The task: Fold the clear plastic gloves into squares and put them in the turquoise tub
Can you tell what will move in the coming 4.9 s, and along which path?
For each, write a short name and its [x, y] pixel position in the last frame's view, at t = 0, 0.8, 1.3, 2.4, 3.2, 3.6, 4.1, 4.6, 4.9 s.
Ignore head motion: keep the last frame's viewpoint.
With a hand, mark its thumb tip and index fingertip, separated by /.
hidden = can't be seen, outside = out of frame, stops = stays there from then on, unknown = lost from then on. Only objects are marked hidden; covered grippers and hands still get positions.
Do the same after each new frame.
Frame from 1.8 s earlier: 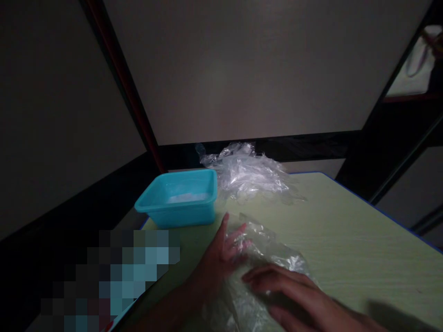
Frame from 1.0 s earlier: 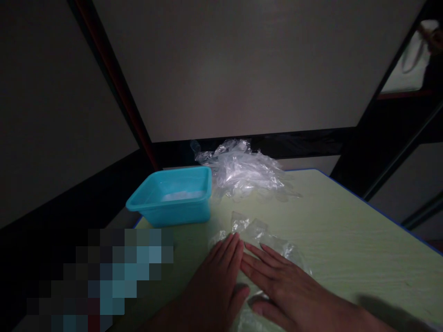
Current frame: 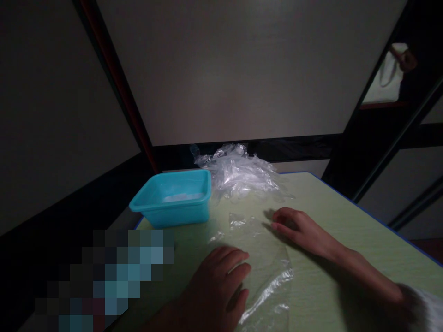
clear plastic glove: [253, 275] [256, 269] [262, 272] [261, 273] [263, 273] [263, 270] stops
left hand: [238, 290]/[253, 274] [248, 319]/[263, 273] [246, 318]/[264, 272] [267, 308]/[271, 296] [264, 328]/[274, 302] outside/[275, 302] [263, 331]/[275, 302] outside/[276, 301] [268, 320]/[276, 303]
right hand: [272, 221]/[274, 225] [271, 259]/[265, 235] [283, 245]/[274, 222] [248, 306]/[229, 253] [261, 231]/[262, 230] [260, 231]/[263, 228] [262, 228]/[263, 210] [279, 208]/[281, 199] [251, 293]/[226, 256]

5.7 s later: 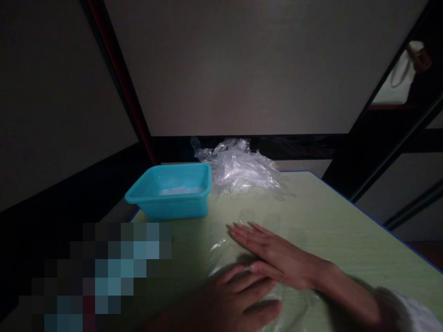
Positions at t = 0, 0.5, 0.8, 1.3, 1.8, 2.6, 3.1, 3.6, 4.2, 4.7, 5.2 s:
clear plastic glove: [263, 269] [264, 270] [262, 267] [247, 258] [248, 255] [249, 257] [248, 256] [247, 257] [256, 272] stops
left hand: [265, 326]/[276, 308] outside/[276, 299] [251, 321]/[262, 271] [232, 261]/[237, 242] [234, 265]/[239, 249] [304, 274]/[279, 232] [248, 259]/[242, 229] [228, 260]/[225, 228] [239, 291]/[240, 244] [233, 291]/[236, 244] [259, 230]/[249, 211]

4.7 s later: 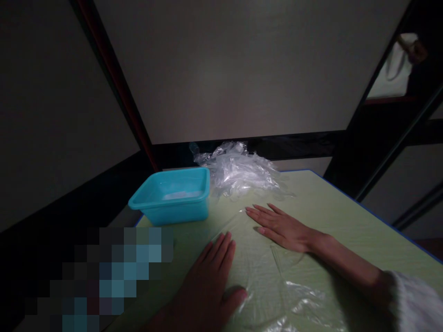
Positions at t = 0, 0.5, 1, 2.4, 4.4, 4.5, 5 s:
clear plastic glove: [255, 271] [256, 272] [254, 271] [252, 272] [253, 272] [255, 272] [273, 282]
left hand: [235, 292]/[237, 246] [259, 231]/[250, 212] [230, 236]/[226, 218] [246, 277]/[247, 241] [249, 299]/[260, 266] [250, 300]/[261, 266] unknown
right hand: [257, 231]/[245, 213] [258, 231]/[245, 214] [259, 229]/[245, 212] [253, 275]/[240, 237] outside [314, 331]/outside [285, 246]/[292, 246]

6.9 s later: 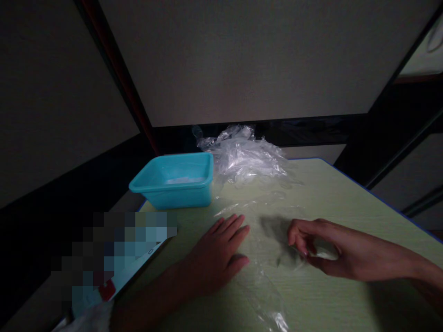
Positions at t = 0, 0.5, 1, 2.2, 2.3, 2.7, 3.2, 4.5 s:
left hand: [244, 261]/[251, 231] [242, 267]/[245, 230] [242, 262]/[246, 224] [251, 270]/[248, 229] [251, 269]/[248, 230] [250, 270]/[247, 225] [251, 274]/[246, 225] [247, 252]/[248, 228]

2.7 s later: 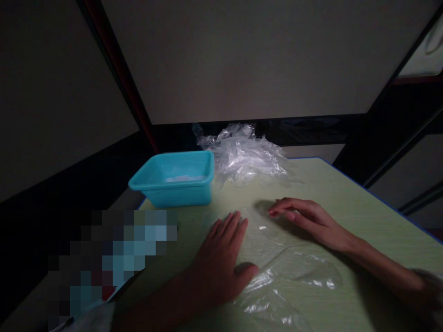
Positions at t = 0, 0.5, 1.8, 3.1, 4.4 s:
left hand: [250, 267]/[248, 223] [252, 272]/[246, 224] [247, 249]/[249, 226] [246, 269]/[252, 232] [247, 278]/[248, 221]
right hand: [283, 215]/[268, 215] [276, 254]/[256, 211] [283, 281]/[286, 293] [270, 242]/[269, 246] [269, 253]/[261, 248]

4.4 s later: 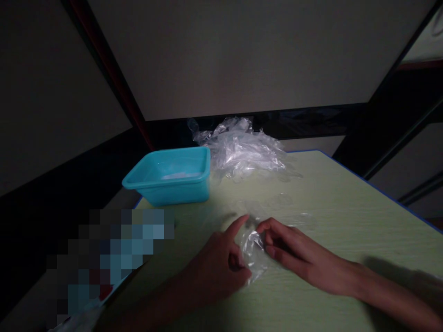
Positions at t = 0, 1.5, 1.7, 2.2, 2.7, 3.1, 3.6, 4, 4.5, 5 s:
clear plastic glove: [253, 242] [252, 243] [252, 243] [251, 240] [254, 242] [260, 253] [288, 266] [289, 268] [281, 263] [272, 254]
left hand: [246, 274]/[246, 217] [260, 285]/[257, 229] [255, 284]/[256, 231] [229, 229]/[239, 219] [236, 239]/[246, 232] [245, 255]/[256, 248] [287, 326]/[299, 306] [278, 312]/[294, 296] [239, 255]/[240, 211] [242, 259]/[246, 210]
right hand: [267, 248]/[259, 244] [266, 263]/[258, 244] [267, 265]/[260, 248] [279, 225]/[268, 220] [285, 218]/[272, 210] [285, 213]/[273, 199] [281, 221]/[258, 206] [275, 223]/[252, 209] [280, 215]/[261, 201] [295, 243]/[266, 244]

